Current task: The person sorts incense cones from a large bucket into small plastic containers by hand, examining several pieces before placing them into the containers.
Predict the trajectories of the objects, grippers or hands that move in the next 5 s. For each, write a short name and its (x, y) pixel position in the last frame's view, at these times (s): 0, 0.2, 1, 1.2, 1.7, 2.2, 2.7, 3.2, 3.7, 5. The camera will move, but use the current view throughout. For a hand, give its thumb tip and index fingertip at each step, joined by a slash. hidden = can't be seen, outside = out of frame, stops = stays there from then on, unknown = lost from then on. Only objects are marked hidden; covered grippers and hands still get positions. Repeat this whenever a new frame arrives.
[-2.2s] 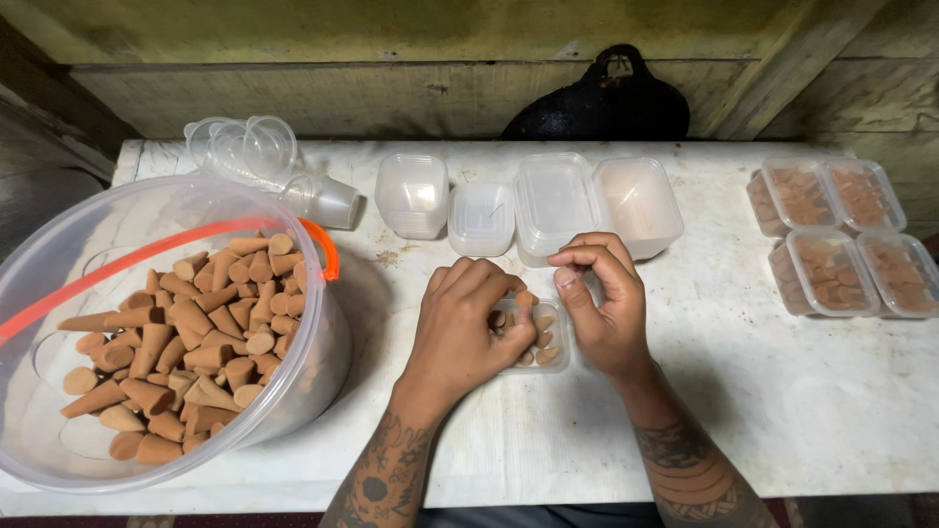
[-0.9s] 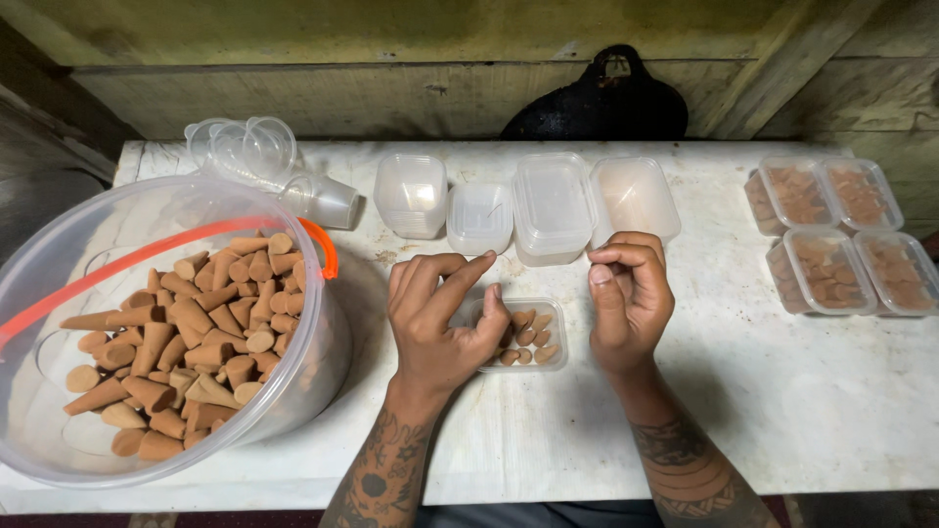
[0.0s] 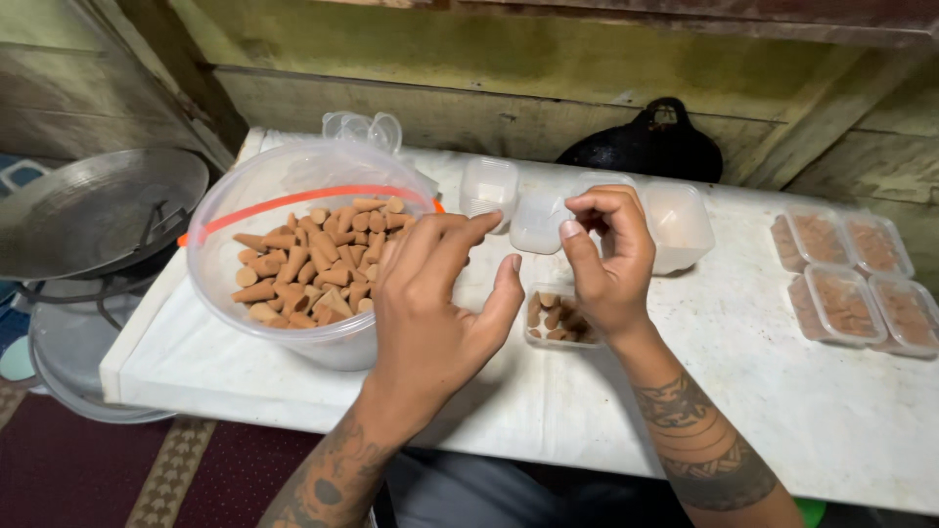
brown incense cone: hidden hidden hidden hidden hidden (357, 194) (614, 200) (590, 259) (589, 274) (589, 269)
left hand: (510, 257)/(500, 216) (394, 238)/(387, 223) (278, 232)/(278, 222) (272, 230)/(270, 216) (273, 229)/(273, 220) (273, 238)/(250, 205) (587, 231)/(564, 200) (577, 259)/(575, 245) (579, 268)/(577, 261) (579, 273)/(577, 260)
right hand: (569, 217)/(572, 202) (457, 218)/(453, 199) (324, 227)/(329, 229) (314, 241)/(334, 241) (321, 248)/(337, 243) (369, 193)/(351, 178) (631, 200)/(628, 187) (600, 266)/(604, 249) (599, 276)/(602, 265) (586, 279)/(600, 265)

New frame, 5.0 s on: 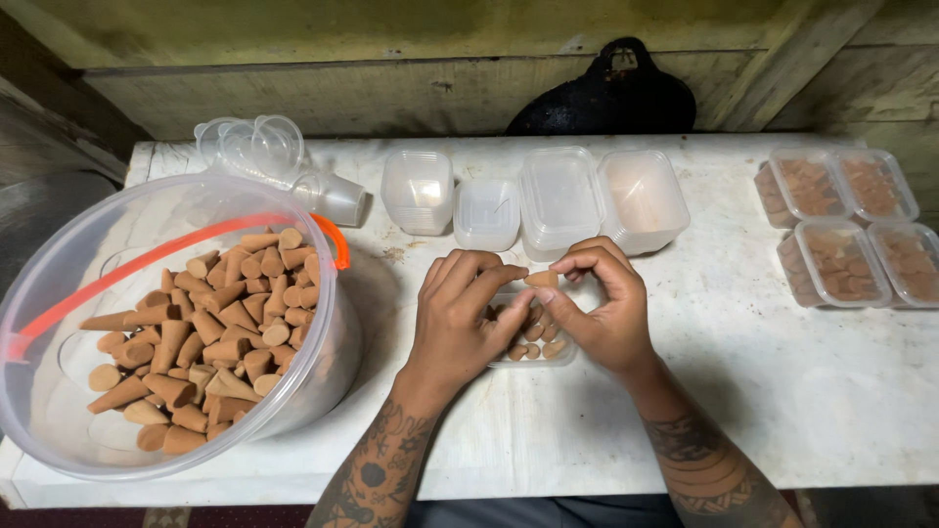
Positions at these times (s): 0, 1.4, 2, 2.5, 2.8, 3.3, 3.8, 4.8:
right hand: (540, 289)/(556, 269) (539, 296)/(553, 262) (558, 275)/(557, 259) (544, 286)/(551, 246) (547, 278)/(553, 245) (543, 278)/(544, 255) (561, 274)/(548, 258) (553, 279)/(575, 262)

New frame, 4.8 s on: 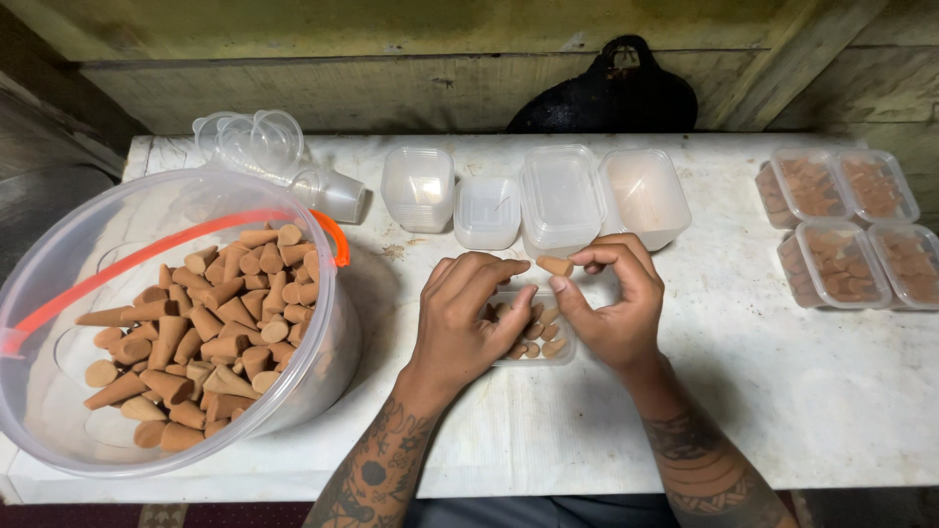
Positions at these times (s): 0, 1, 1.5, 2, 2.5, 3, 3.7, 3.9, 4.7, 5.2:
brown incense cone: (555, 265) (517, 280) (558, 295) (554, 285) (553, 295) (598, 273) (575, 271) (567, 270) (539, 279) (496, 289)
left hand: (531, 285)/(526, 265) (509, 291)/(519, 301) (546, 300)/(545, 286) (538, 292)/(541, 280) (531, 289)/(530, 262) (530, 290)/(529, 264) (515, 280)/(523, 259) (510, 283)/(523, 259) (532, 292)/(524, 274) (483, 293)/(491, 309)
right hand: (552, 278)/(574, 261) (577, 279)/(571, 250) (581, 280)/(566, 253) (546, 296)/(556, 267) (543, 304)/(559, 284) (609, 269)/(583, 280) (590, 273)/(573, 284) (556, 274)/(568, 272) (569, 278)/(566, 243) (607, 263)/(572, 248)

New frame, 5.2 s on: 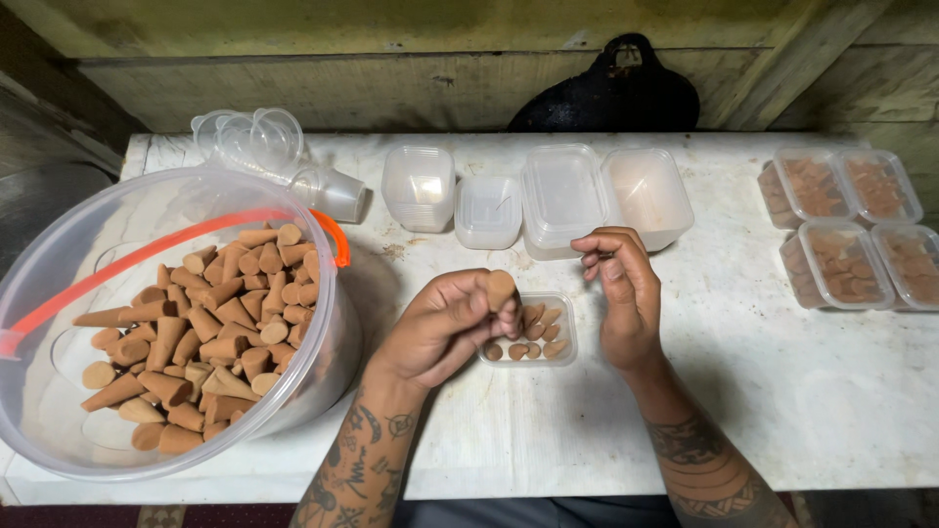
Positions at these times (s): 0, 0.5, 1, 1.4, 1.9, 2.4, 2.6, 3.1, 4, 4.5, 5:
brown incense cone: (499, 289) (494, 251) (496, 256) (527, 265) (538, 275) (556, 273) (558, 286) (554, 310) stops
left hand: (486, 293)/(493, 309) (482, 260)/(508, 268) (485, 265)/(506, 274) (524, 281)/(513, 264) (525, 282)/(524, 270) (540, 295)/(524, 260) (522, 281)/(512, 256) (514, 275)/(510, 260) (515, 276)/(514, 262) (513, 274)/(512, 260) (503, 270)/(508, 266)
right hand: (612, 263)/(576, 248) (602, 264)/(568, 257) (588, 268)/(561, 264) (582, 266)/(560, 260) (559, 278)/(554, 260) (568, 261)/(552, 258) (562, 287)/(569, 281) (554, 316)/(565, 304) (554, 315)/(561, 302) (554, 291)/(560, 276) (600, 268)/(602, 269)

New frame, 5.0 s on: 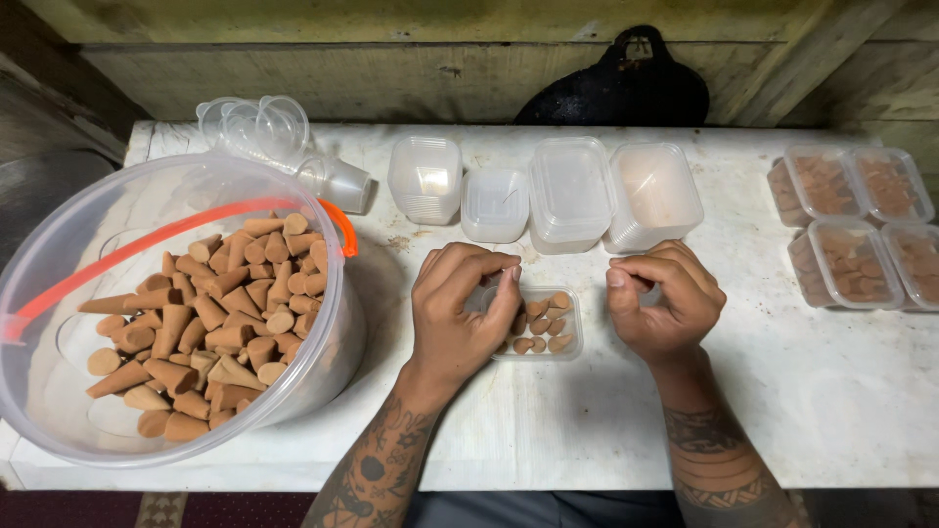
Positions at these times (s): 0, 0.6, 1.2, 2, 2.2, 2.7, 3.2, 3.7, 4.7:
brown incense cone: hidden hidden hidden hidden hidden hidden (212, 237) (558, 220) (552, 263)
left hand: (512, 264)/(518, 260) (491, 252)/(494, 248) (484, 387)/(501, 394) (135, 259)/(129, 232) (142, 258)/(132, 232) (151, 262)/(139, 236) (35, 226)/(25, 205) (554, 275)/(537, 241) (563, 274)/(546, 255)
right hand: (611, 264)/(612, 265) (585, 260)/(582, 263) (554, 250)/(554, 256) (254, 264)/(247, 269) (247, 270)/(243, 280) (242, 266)/(257, 249) (251, 266)/(248, 246) (552, 246)/(557, 226) (556, 268)/(561, 256)

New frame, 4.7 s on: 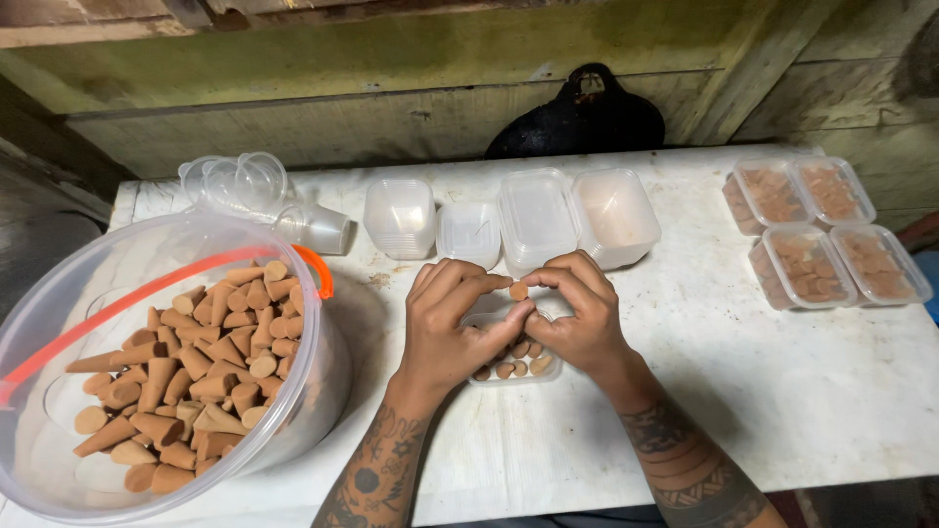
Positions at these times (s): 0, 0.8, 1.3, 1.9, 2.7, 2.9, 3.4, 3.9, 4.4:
brown incense cone: (518, 290) (506, 284) (511, 287) (521, 281) (520, 286) (501, 278) (488, 269) (512, 281) (515, 286)
left hand: (527, 300)/(509, 284) (501, 287)/(493, 271) (498, 288)/(498, 272) (483, 284)/(487, 261) (517, 305)/(507, 286) (490, 293)/(504, 297) (484, 287)/(475, 273) (503, 297)/(497, 275) (509, 304)/(501, 274)
right hand: (524, 294)/(527, 282) (521, 292)/(520, 279) (520, 297)/(525, 283) (528, 288)/(537, 280) (560, 284)/(551, 266) (559, 287)/(545, 270) (547, 286)/(537, 272) (526, 287)/(530, 274) (526, 289)/(532, 282)

